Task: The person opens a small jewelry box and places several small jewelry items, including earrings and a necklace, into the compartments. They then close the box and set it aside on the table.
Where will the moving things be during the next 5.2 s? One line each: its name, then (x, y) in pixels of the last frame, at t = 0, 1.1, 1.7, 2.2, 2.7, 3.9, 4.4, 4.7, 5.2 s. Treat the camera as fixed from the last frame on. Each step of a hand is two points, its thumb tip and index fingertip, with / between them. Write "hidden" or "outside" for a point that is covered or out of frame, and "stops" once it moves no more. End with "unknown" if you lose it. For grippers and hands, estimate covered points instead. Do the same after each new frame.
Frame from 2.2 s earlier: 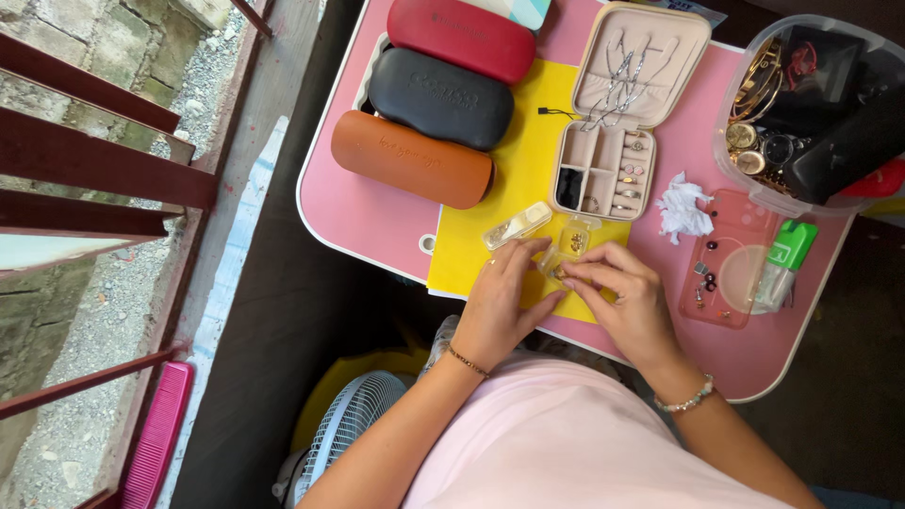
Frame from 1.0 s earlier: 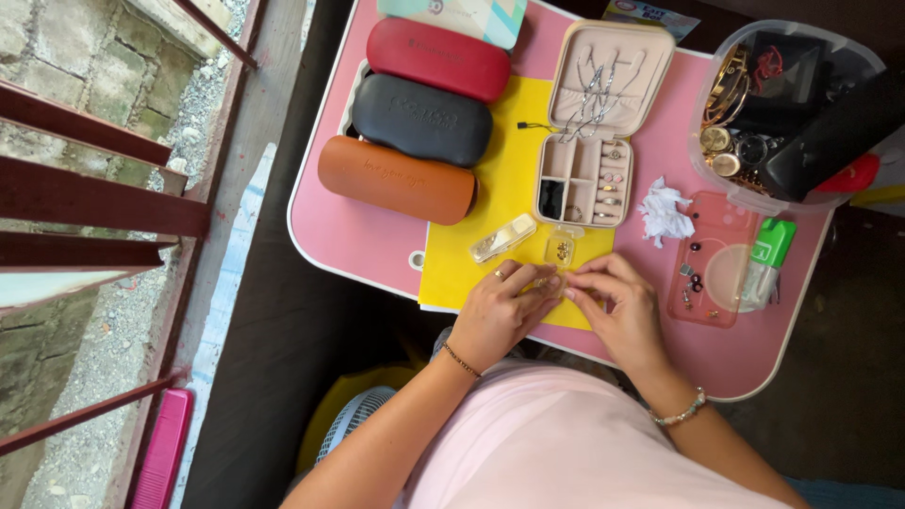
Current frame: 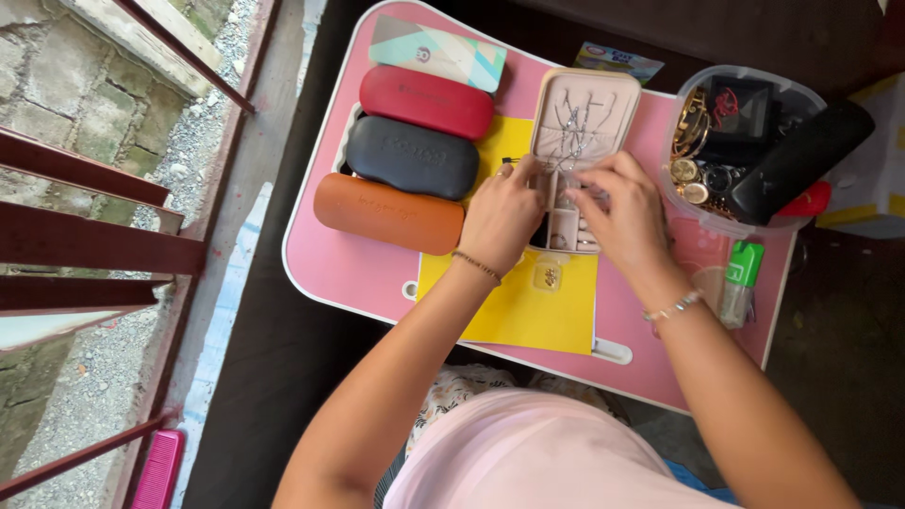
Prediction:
small clear square container: (549, 274) (549, 274) (549, 274) (556, 293) (560, 298) (581, 288) (586, 284) (587, 283) (581, 279)
black bead earring: (673, 263) (673, 263) (673, 263) (673, 263) (673, 263) (673, 263) (673, 263) (672, 260) (581, 290)
left hand: (534, 207)/(530, 209) (542, 198)/(539, 195) (549, 280)/(552, 237) (553, 295)/(557, 264) (564, 320)/(557, 270) (591, 310)/(570, 280) (586, 305)/(588, 274) (590, 304)/(589, 266) (583, 301)/(585, 263)
right hand: (569, 196)/(576, 176) (567, 206)/(571, 169) (581, 276)/(580, 246) (571, 281)/(575, 268) (581, 292)/(580, 272) (704, 292)/(706, 276) (697, 277)/(698, 263) (673, 268)/(673, 252) (579, 297)/(581, 283)

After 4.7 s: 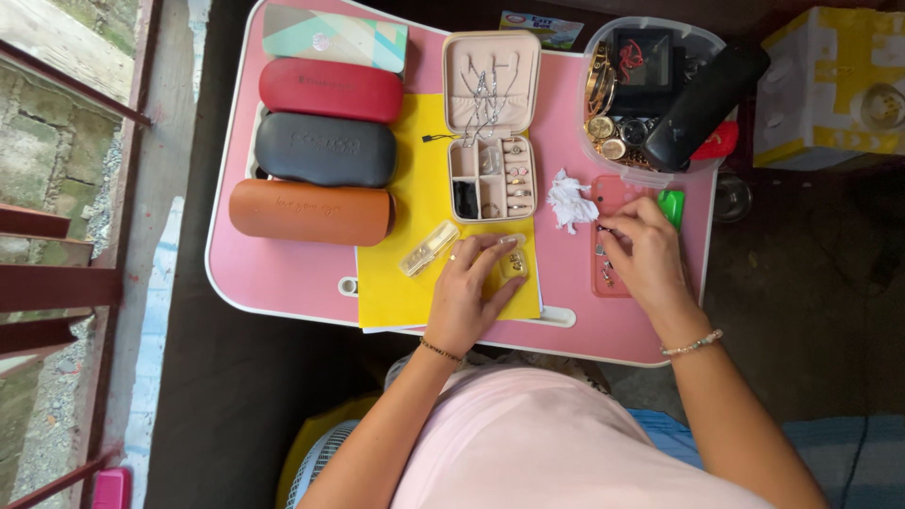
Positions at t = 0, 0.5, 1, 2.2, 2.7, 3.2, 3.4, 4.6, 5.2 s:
small clear square container: (515, 260) (508, 256) (513, 264) (482, 191) (476, 158) (466, 164) stops
long clear plastic case: (428, 247) (428, 247) (428, 247) hidden (430, 253) (424, 256) (425, 253) (480, 210) (490, 196)
black bead earring: (600, 228) (510, 268) (507, 266) hidden hidden hidden hidden hidden hidden
left hand: (520, 280)/(513, 242) (514, 279)/(509, 240) (521, 282)/(497, 255) (476, 224)/(471, 189) (452, 271)/(427, 224) (418, 294)/(417, 276) (415, 292)/(419, 275) (463, 220)/(463, 208) (470, 213)/(459, 183)
right hand: (602, 235)/(600, 219) (511, 275)/(511, 261) (546, 257)/(546, 241) (490, 201)/(489, 180) (471, 161)/(474, 147) (472, 156)/(477, 150) (465, 199)/(464, 192) (509, 219)/(508, 206) (511, 218)/(512, 201)

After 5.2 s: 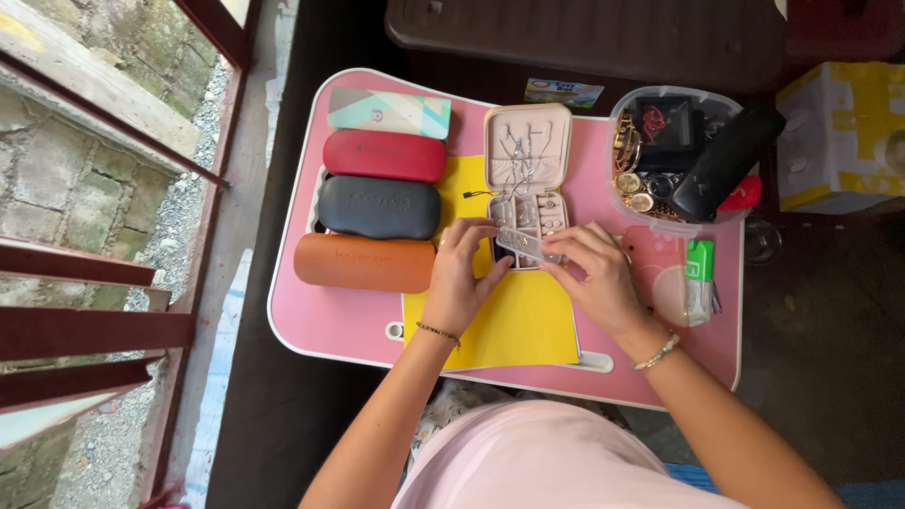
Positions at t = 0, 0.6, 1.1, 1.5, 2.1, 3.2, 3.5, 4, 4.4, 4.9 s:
beige jewelry box: (529, 187) (529, 187) (529, 187) (529, 187) (529, 187) (537, 188) (537, 196) (531, 205) (531, 212) (531, 218)
silver chain necklace: (520, 164) (520, 164) (527, 162) (519, 160) (539, 123) (503, 302) (494, 313) stops
left hand: (506, 261)/(496, 234) (516, 256)/(498, 225) (516, 184)/(508, 182) (520, 191)/(504, 182) (493, 152)/(506, 128) (504, 196)/(510, 168) (506, 179)/(507, 175) (497, 202)/(501, 199) (502, 214)/(507, 201) (504, 210)/(508, 195)
right hand: (545, 265)/(545, 250) (546, 266)/(547, 241) (542, 176)/(552, 175) (533, 174)/(545, 172) (597, 51)/(592, 64) (527, 303)/(532, 300) (548, 203)/(537, 172) (552, 212)/(526, 197) (551, 233)/(519, 190) (557, 232)/(534, 198)

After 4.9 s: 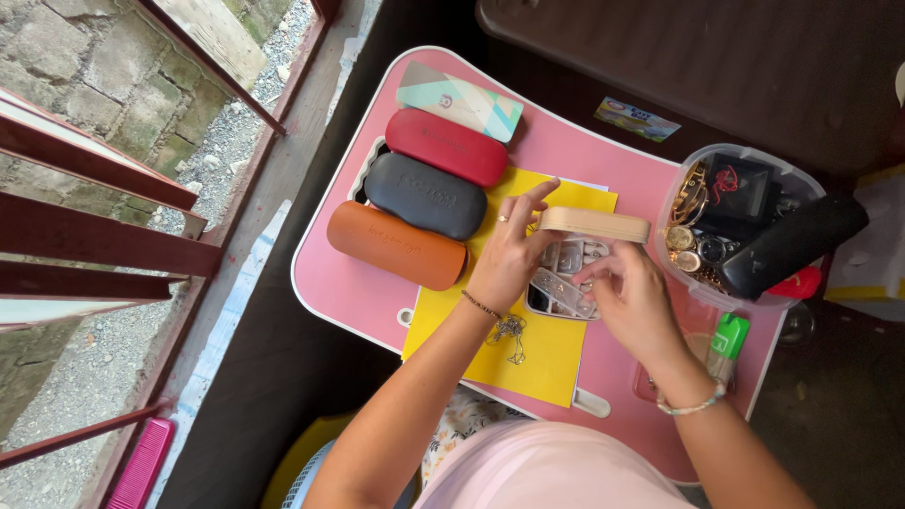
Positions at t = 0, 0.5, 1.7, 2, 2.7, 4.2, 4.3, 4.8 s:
beige jewelry box: (578, 257) (581, 256) (583, 262) (588, 266) (585, 260) (575, 233) stops
tiny silver jewelry piece: hidden hidden hidden hidden hidden (595, 301) (598, 300) (617, 291)
left hand: (552, 241)/(562, 228) (553, 247)/(560, 236) (534, 255)/(555, 241) (529, 271)/(548, 268) (531, 245)/(549, 242) (505, 281)/(513, 267) (505, 273)/(511, 257) (510, 242)/(511, 242)
right hand: (600, 278)/(587, 236) (586, 256)/(587, 224) (566, 234)/(581, 231) (587, 233)/(603, 240) (587, 248)/(585, 244) (606, 299)/(582, 295) (610, 299)/(586, 295) (630, 281)/(601, 286)

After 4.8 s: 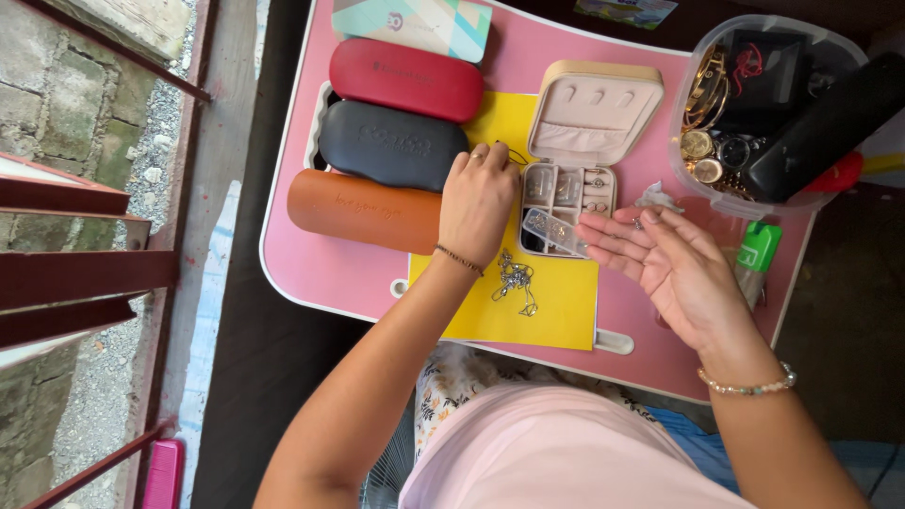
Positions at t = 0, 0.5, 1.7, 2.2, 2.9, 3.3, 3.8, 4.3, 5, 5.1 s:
tiny silver jewelry piece: (636, 223) (630, 218) (621, 212) (622, 212) (631, 201) (600, 195) (600, 202) (607, 195) hidden hidden
left hand: (507, 183)/(508, 182) (509, 181)/(507, 174) (565, 211)/(567, 193) (570, 208)/(575, 201) (539, 248)/(539, 232) (527, 244)/(527, 225) (537, 246)/(538, 227) (579, 216)/(582, 208) (533, 257)/(519, 229) (535, 259)/(521, 229)
right hand: (651, 210)/(618, 220) (641, 205)/(613, 214) (629, 196)/(601, 206) (633, 205)/(607, 201) (634, 211)/(631, 194) (608, 206)/(607, 196) (605, 207)/(607, 197) (617, 203)/(610, 193) (600, 222)/(595, 199) (565, 249)/(574, 220)

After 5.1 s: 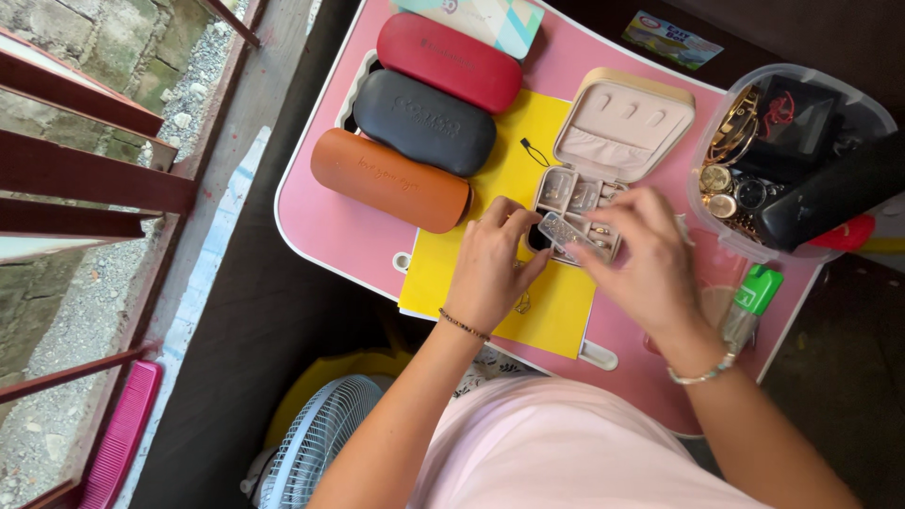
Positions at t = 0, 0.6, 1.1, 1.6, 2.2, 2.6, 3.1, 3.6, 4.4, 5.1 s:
long clear plastic case: (571, 239) (597, 297) (579, 297) stops
small black jewelry holder: (539, 236) (555, 221) (544, 224) (502, 216) (492, 231) (492, 239) (514, 184) (452, 191) (475, 211) (538, 213)
small clear square container: hidden hidden hidden (543, 229) (543, 222) (544, 218) (533, 183) (469, 195) (489, 215) hidden
left hand: (547, 253)/(538, 221) (540, 232)/(536, 231) (534, 225)/(524, 223) (493, 218)/(481, 216) (482, 236)/(469, 230) (482, 247)/(470, 241) (528, 198)/(521, 196) (458, 203)/(458, 211) (485, 223)/(489, 224) (552, 235)/(542, 244)
right hand: (578, 248)/(592, 219) (591, 307)/(603, 284) (591, 284)/(608, 276) (592, 272)/(604, 261) (536, 236)/(539, 215) (554, 214)/(554, 205) (537, 201)/(549, 172) (536, 233)/(539, 214) (565, 206)/(568, 205) (572, 243)/(570, 241)

